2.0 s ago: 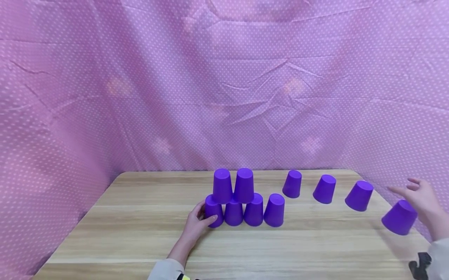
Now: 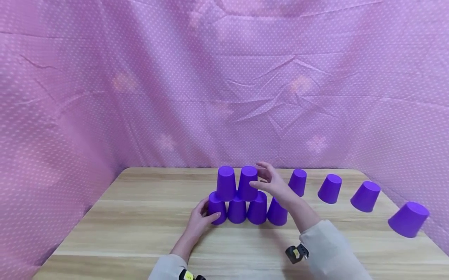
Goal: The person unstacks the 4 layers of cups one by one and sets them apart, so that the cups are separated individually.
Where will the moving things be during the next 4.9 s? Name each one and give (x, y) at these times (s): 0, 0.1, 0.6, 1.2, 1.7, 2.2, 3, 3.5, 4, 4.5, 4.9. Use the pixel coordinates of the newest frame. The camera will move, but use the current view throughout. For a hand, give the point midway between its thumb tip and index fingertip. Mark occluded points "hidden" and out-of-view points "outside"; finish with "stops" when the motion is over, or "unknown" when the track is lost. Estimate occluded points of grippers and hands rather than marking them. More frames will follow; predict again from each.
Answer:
purple plastic cup: (248, 184) (248, 184) (248, 184) (250, 181) (262, 170) (272, 166) (272, 179) stops
right hand: (251, 172) (248, 173) (245, 174) (245, 172) (258, 162) (270, 159) (269, 172) (267, 173) (268, 174) (271, 168) (274, 161)

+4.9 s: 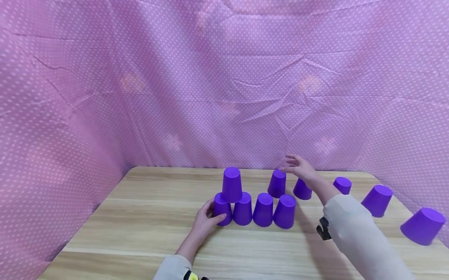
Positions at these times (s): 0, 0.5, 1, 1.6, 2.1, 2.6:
right hand: (281, 162) (270, 160) (246, 170) (231, 180) (229, 181) (233, 182)

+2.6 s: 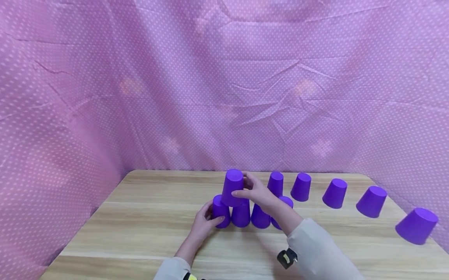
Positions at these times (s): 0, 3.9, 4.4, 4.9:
purple plastic cup: (233, 187) hidden (394, 227) (394, 227)

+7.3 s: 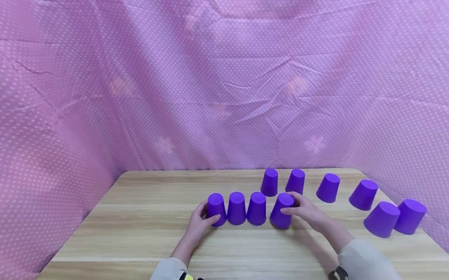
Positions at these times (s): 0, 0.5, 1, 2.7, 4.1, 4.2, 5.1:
purple plastic cup: (282, 211) (299, 208) (323, 204) hidden (347, 206) stops
right hand: (279, 202) (295, 200) (318, 197) unknown

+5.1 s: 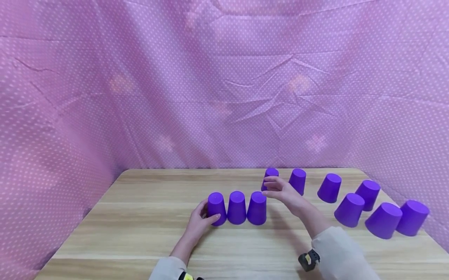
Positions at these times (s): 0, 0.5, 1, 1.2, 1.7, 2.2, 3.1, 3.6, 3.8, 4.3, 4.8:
purple plastic cup: (257, 208) (257, 208) (257, 208) (258, 209) (271, 206) (295, 200) (317, 203) stops
right hand: (261, 186) (253, 193) (253, 199) (254, 199) (268, 196) (292, 190) (313, 193) (313, 194) (312, 194) (313, 188) (307, 172)

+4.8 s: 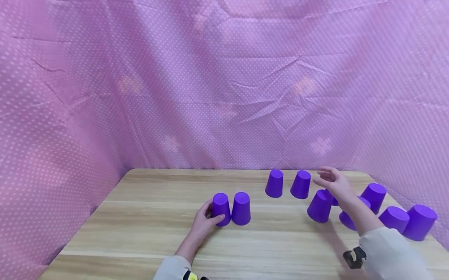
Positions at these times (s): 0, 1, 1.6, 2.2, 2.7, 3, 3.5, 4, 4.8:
purple plastic cup: (241, 208) (241, 208) (242, 208) (248, 206) (264, 202) (273, 200) (279, 199) (282, 201) (282, 202)
right hand: (313, 174) (253, 191) (236, 199) (242, 197) (260, 193) (268, 191) (275, 190) stops

